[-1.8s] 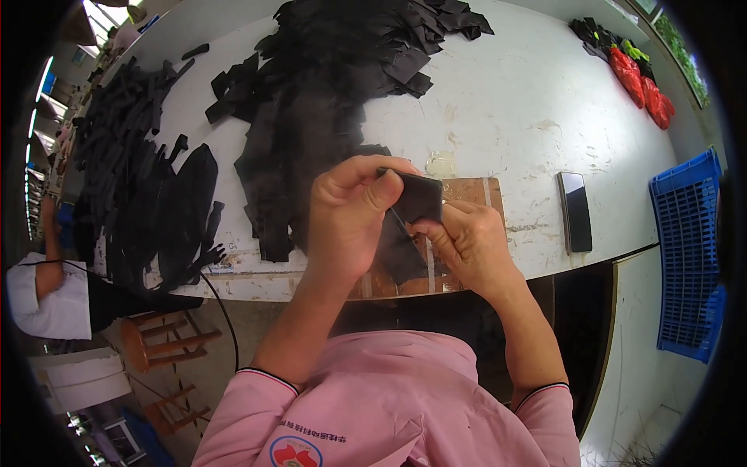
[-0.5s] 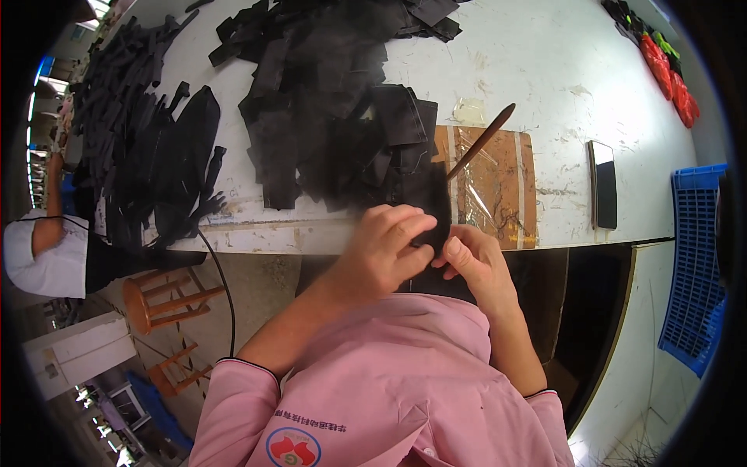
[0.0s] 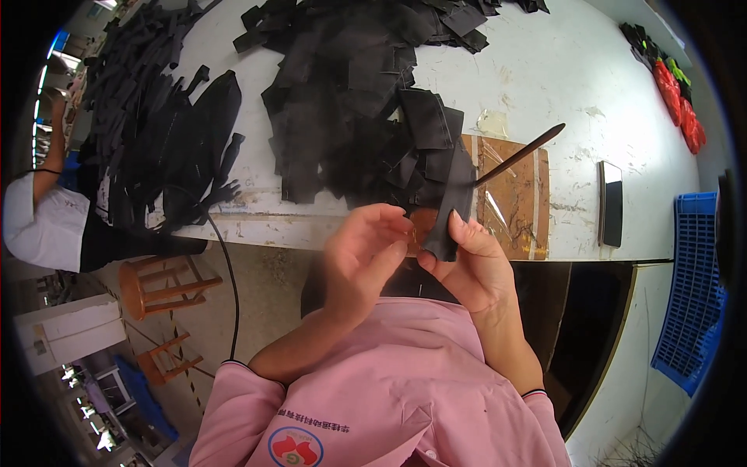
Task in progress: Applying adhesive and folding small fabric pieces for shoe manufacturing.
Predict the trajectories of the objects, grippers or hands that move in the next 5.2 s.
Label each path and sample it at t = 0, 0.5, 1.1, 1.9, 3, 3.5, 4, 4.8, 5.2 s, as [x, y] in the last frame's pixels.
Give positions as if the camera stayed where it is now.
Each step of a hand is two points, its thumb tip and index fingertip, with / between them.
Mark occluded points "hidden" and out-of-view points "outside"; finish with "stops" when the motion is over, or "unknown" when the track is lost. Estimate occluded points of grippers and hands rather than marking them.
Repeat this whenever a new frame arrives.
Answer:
black fabric piece: [449, 210] [439, 205] [423, 201] [449, 268] [504, 129] [492, 143] [521, 149] [515, 160] [482, 153]
left hand: [400, 242]/[401, 217] [422, 249]/[412, 232] [415, 232]/[413, 226] [436, 266]/[448, 219] [471, 105]/[493, 90] [465, 140]/[494, 133] [507, 146]/[515, 120] [529, 183]/[533, 154] [457, 104]/[487, 112]
right hand: [456, 213]/[440, 207] [454, 206]/[428, 212] [427, 239]/[430, 221] [464, 220]/[458, 233] [513, 114]/[507, 145] [520, 139]/[510, 164] [538, 146]/[531, 139] [483, 186]/[485, 184] [465, 185]/[492, 192]

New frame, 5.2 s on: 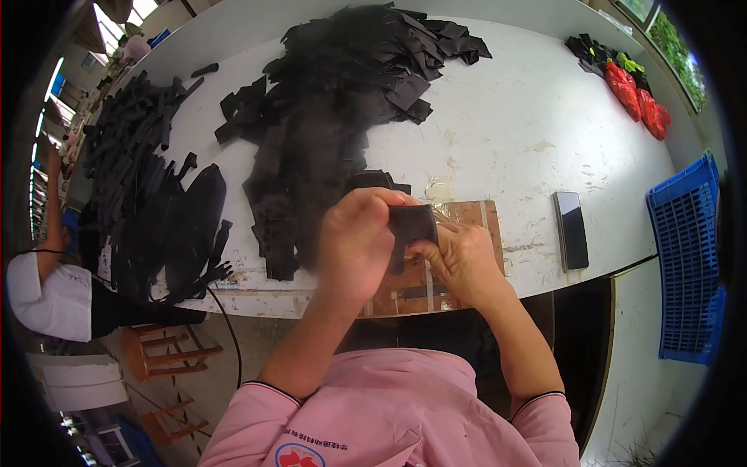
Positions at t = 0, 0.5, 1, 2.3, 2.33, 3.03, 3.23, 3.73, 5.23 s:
black fabric piece: [410, 228] [541, 140] [499, 328] hidden hidden hidden hidden hidden hidden
black fabric piece: hidden hidden hidden [402, 280] [402, 280] [375, 277] [370, 290] [376, 282] [428, 215]
left hand: [369, 203]/[395, 202] [378, 194]/[382, 185] [366, 211]/[371, 205] [369, 316]/[365, 303] [368, 315]/[364, 303] [353, 297]/[355, 295] [368, 301]/[365, 298] [375, 303]/[370, 283] [401, 206]/[417, 196]
right hand: [407, 252]/[435, 253] [476, 197]/[468, 233] [495, 337]/[484, 352] [391, 285]/[391, 274] [390, 284]/[390, 275] [385, 305]/[399, 313] [372, 308]/[380, 295] [386, 300]/[388, 297] [439, 202]/[438, 227]

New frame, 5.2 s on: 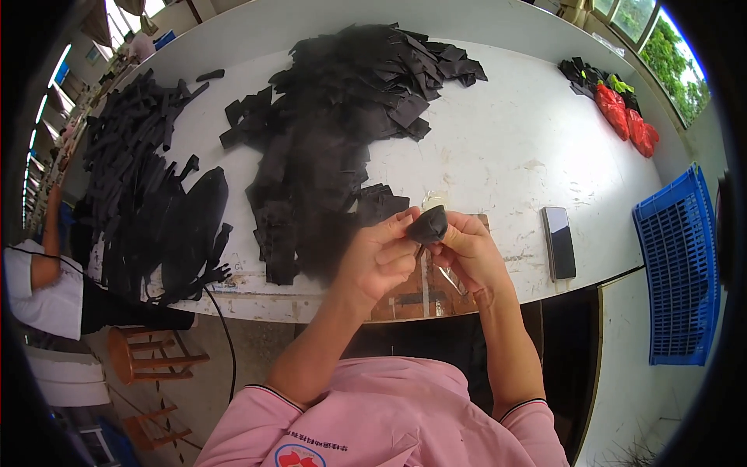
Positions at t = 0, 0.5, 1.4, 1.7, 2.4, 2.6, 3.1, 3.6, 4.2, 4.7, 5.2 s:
black fabric piece: [428, 225] [426, 228] [435, 234] [432, 233] [415, 238] [425, 237] [416, 242] [421, 224] [518, 340] hidden hidden
left hand: [403, 217]/[419, 209] [415, 230]/[416, 206] [450, 248]/[447, 240] [443, 248]/[445, 241] [401, 222]/[409, 214] [420, 221]/[424, 211] [419, 228]/[414, 228] [403, 215]/[400, 196] [386, 254]/[388, 249] [391, 290]/[391, 285] [386, 294]/[384, 275]
right hand: [439, 214]/[437, 237] [431, 223]/[427, 241] [424, 254]/[428, 252] [420, 261]/[427, 256] [413, 260]/[435, 259] [417, 258]/[439, 256] [414, 259]/[438, 257] [425, 249]/[442, 255] [510, 345]/[496, 361] [399, 307]/[410, 290] [394, 296]/[400, 281]

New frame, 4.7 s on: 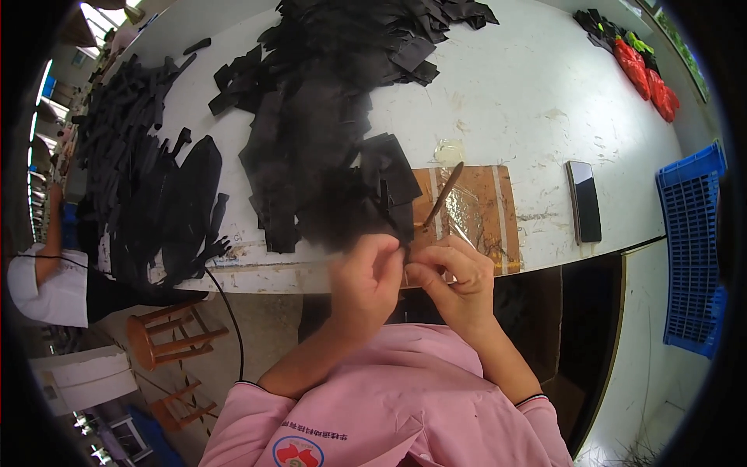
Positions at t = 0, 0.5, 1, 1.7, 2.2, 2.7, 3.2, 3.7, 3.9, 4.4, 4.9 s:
black fabric piece: [399, 228] [396, 222] [390, 216] [397, 272] [416, 241] [439, 207] [441, 193] [438, 186] [455, 178] [423, 176] [426, 181]
left hand: [400, 254]/[399, 248] [394, 258]/[391, 237] [385, 258]/[377, 235] [377, 277]/[374, 237] [405, 248]/[401, 234] [394, 206]/[441, 160] [420, 187]/[411, 152] [407, 192]/[414, 174] [462, 194]/[459, 181] [377, 149]/[402, 143] [392, 160]/[403, 157]
right hand: [409, 274]/[421, 255] [403, 260]/[409, 243] [403, 251]/[409, 247] [403, 244]/[403, 256] [418, 249]/[431, 249] [468, 176]/[469, 211] [443, 176]/[440, 194] [431, 215]/[452, 211] [437, 212]/[450, 206] [431, 209]/[454, 207] [431, 199]/[452, 213]

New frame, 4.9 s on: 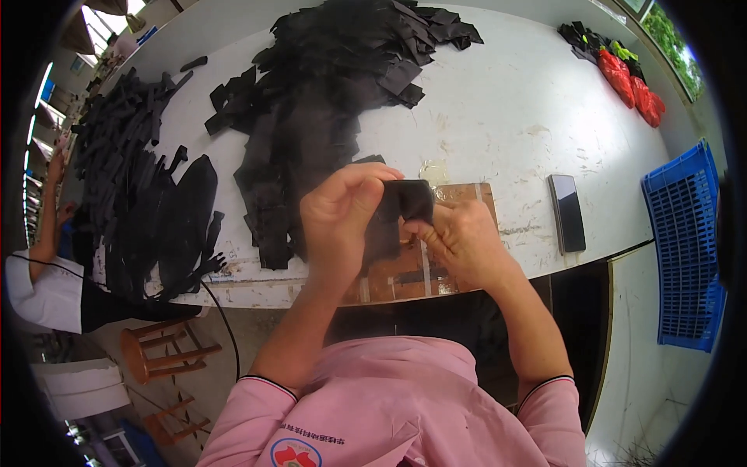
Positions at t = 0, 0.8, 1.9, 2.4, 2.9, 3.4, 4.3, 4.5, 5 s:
black fabric piece: [406, 203] [491, 310] hidden hidden hidden hidden hidden hidden hidden
black fabric piece: hidden hidden [319, 215] [331, 218] [364, 246] [379, 245] [425, 264] [426, 195] [424, 218]
left hand: [375, 185]/[385, 182] [376, 205]/[373, 206] [309, 222]/[309, 216] [316, 239]/[316, 238] [343, 250]/[329, 237] [358, 260]/[351, 245] [394, 228]/[413, 185] [389, 180]/[413, 175] [407, 222]/[414, 200]
right hand: [411, 220]/[432, 232] [477, 325]/[485, 333] [338, 209]/[327, 205] [332, 238]/[336, 218] [372, 244]/[370, 234] [379, 257]/[380, 267] [449, 191]/[446, 222] [437, 177]/[437, 206] [423, 199]/[421, 217]

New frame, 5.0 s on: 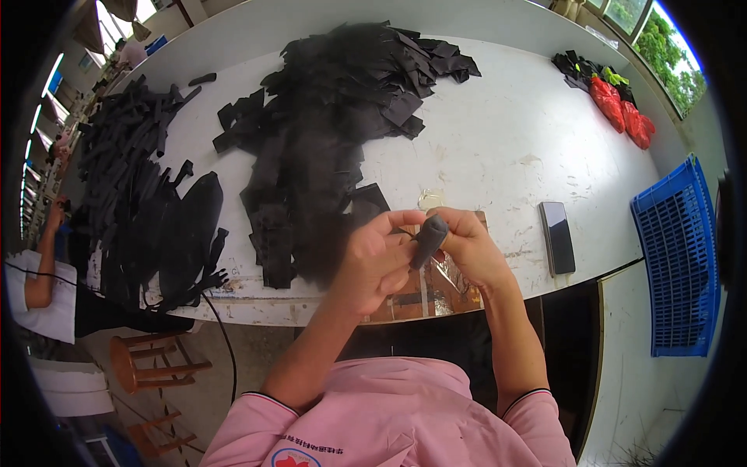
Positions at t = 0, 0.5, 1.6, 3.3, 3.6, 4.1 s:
black fabric piece: [428, 241] [420, 224] [413, 240] hidden hidden hidden
left hand: [413, 244]/[419, 224] [411, 226]/[415, 213] [382, 205]/[403, 198] [383, 286]/[380, 266] [361, 317]/[365, 301] [373, 313]/[370, 310]
right hand: [428, 223]/[424, 240] [428, 246]/[442, 233] [409, 253]/[429, 254] [387, 305]/[380, 306] [395, 295]/[384, 295] [398, 295]/[385, 305]

